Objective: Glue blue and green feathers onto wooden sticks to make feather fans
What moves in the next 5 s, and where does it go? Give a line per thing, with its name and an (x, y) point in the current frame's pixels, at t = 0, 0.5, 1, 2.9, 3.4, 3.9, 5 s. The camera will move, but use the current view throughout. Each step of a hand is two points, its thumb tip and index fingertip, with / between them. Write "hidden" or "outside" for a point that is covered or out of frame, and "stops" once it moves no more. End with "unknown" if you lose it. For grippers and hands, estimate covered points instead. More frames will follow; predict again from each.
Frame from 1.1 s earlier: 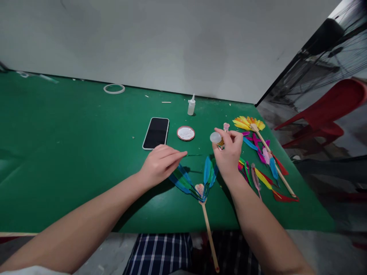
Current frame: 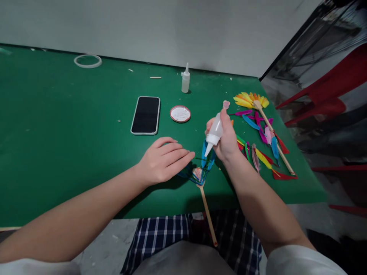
white squeeze glue bottle: (215, 131) (213, 133) (213, 134) (220, 134) (223, 133) (223, 133) (217, 134)
right hand: (226, 108)/(211, 128) (226, 109)/(209, 129) (227, 109)/(208, 130) (237, 110)/(212, 128) (242, 108)/(218, 129) (240, 107)/(217, 128) (236, 111)/(211, 129)

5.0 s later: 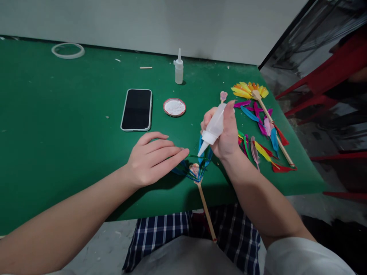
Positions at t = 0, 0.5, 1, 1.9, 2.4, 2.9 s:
white squeeze glue bottle: (213, 128) (213, 128) (217, 128) (224, 127) (233, 128) (230, 130)
left hand: (179, 156)/(189, 156) (178, 157)/(189, 158) (177, 155)/(187, 155) (177, 155)/(188, 156) (173, 159)/(188, 164) (173, 161)/(189, 165)

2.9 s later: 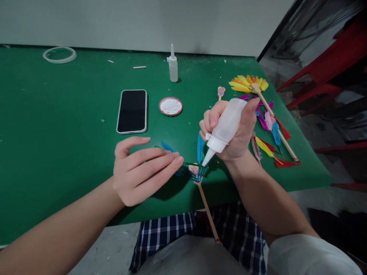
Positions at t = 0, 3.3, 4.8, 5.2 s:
white squeeze glue bottle: (225, 128) (195, 117) stops
green feather: (185, 163) (177, 151) stops
left hand: (169, 163)/(186, 167) (174, 147)/(173, 143) (183, 150)/(189, 125) (179, 142)/(184, 121)

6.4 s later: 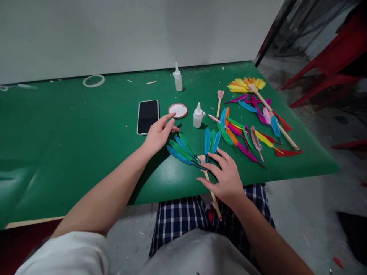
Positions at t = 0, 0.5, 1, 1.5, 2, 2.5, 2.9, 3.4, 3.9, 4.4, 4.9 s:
green feather: (183, 141) (186, 143) (187, 140) (188, 141) (186, 155) (190, 163) (189, 163) (190, 162) (189, 162) (189, 162) (180, 156)
left hand: (176, 122)/(178, 115) (190, 138)/(192, 123) (192, 141)/(192, 125) (192, 142)/(194, 133) (188, 152)/(188, 150) (194, 161)/(193, 162) (194, 161)/(191, 163) (194, 161)/(192, 162) (194, 161)/(192, 161) (193, 159)/(192, 160) (184, 148)/(187, 145)
right hand: (201, 177)/(202, 165) (201, 177)/(202, 165) (201, 176)/(203, 159) (201, 176)/(204, 160) (210, 175)/(213, 170) (212, 171)/(211, 169) (212, 171)/(211, 169) (209, 170)/(205, 165) (208, 170)/(205, 165) (208, 171)/(205, 165) (209, 172)/(202, 160)

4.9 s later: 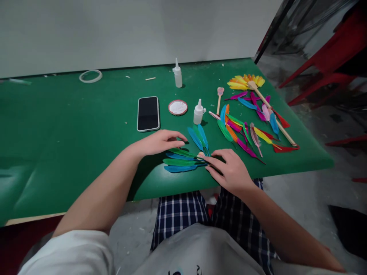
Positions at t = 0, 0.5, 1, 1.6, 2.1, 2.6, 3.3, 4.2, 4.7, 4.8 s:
green feather: (181, 152) (184, 155) (184, 156) (188, 155) (189, 155) (189, 155) (181, 152) (181, 152) (181, 149) (181, 148)
left hand: (185, 144)/(187, 142) (186, 153)/(190, 147) (186, 155)/(191, 149) (187, 154)/(192, 151) (187, 154)/(190, 154) (188, 154)/(191, 153) (204, 173)/(206, 158) (177, 148)/(174, 136) (185, 150)/(184, 138) (185, 149)/(184, 138)
right hand: (209, 167)/(203, 156) (208, 169)/(201, 158) (208, 169)/(201, 157) (207, 171)/(201, 162) (211, 171)/(204, 158) (210, 170)/(202, 160) (211, 170)/(203, 161) (208, 174)/(203, 159) stops

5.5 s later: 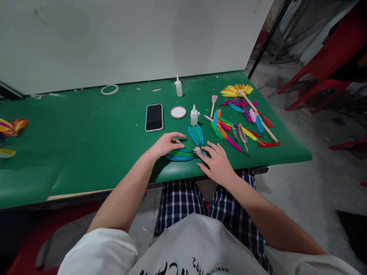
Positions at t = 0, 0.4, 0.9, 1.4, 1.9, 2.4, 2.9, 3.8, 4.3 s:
green feather: (180, 144) (181, 147) (184, 149) (185, 149) (185, 151) (186, 151) (186, 151) (187, 152) hidden
left hand: (186, 146)/(186, 137) (186, 145)/(186, 136) (186, 147)/(188, 138) (187, 145)/(189, 140) (188, 149)/(193, 144) (189, 150)/(195, 147) (190, 149)/(195, 147) (191, 150)/(194, 148) (197, 151)/(195, 148)

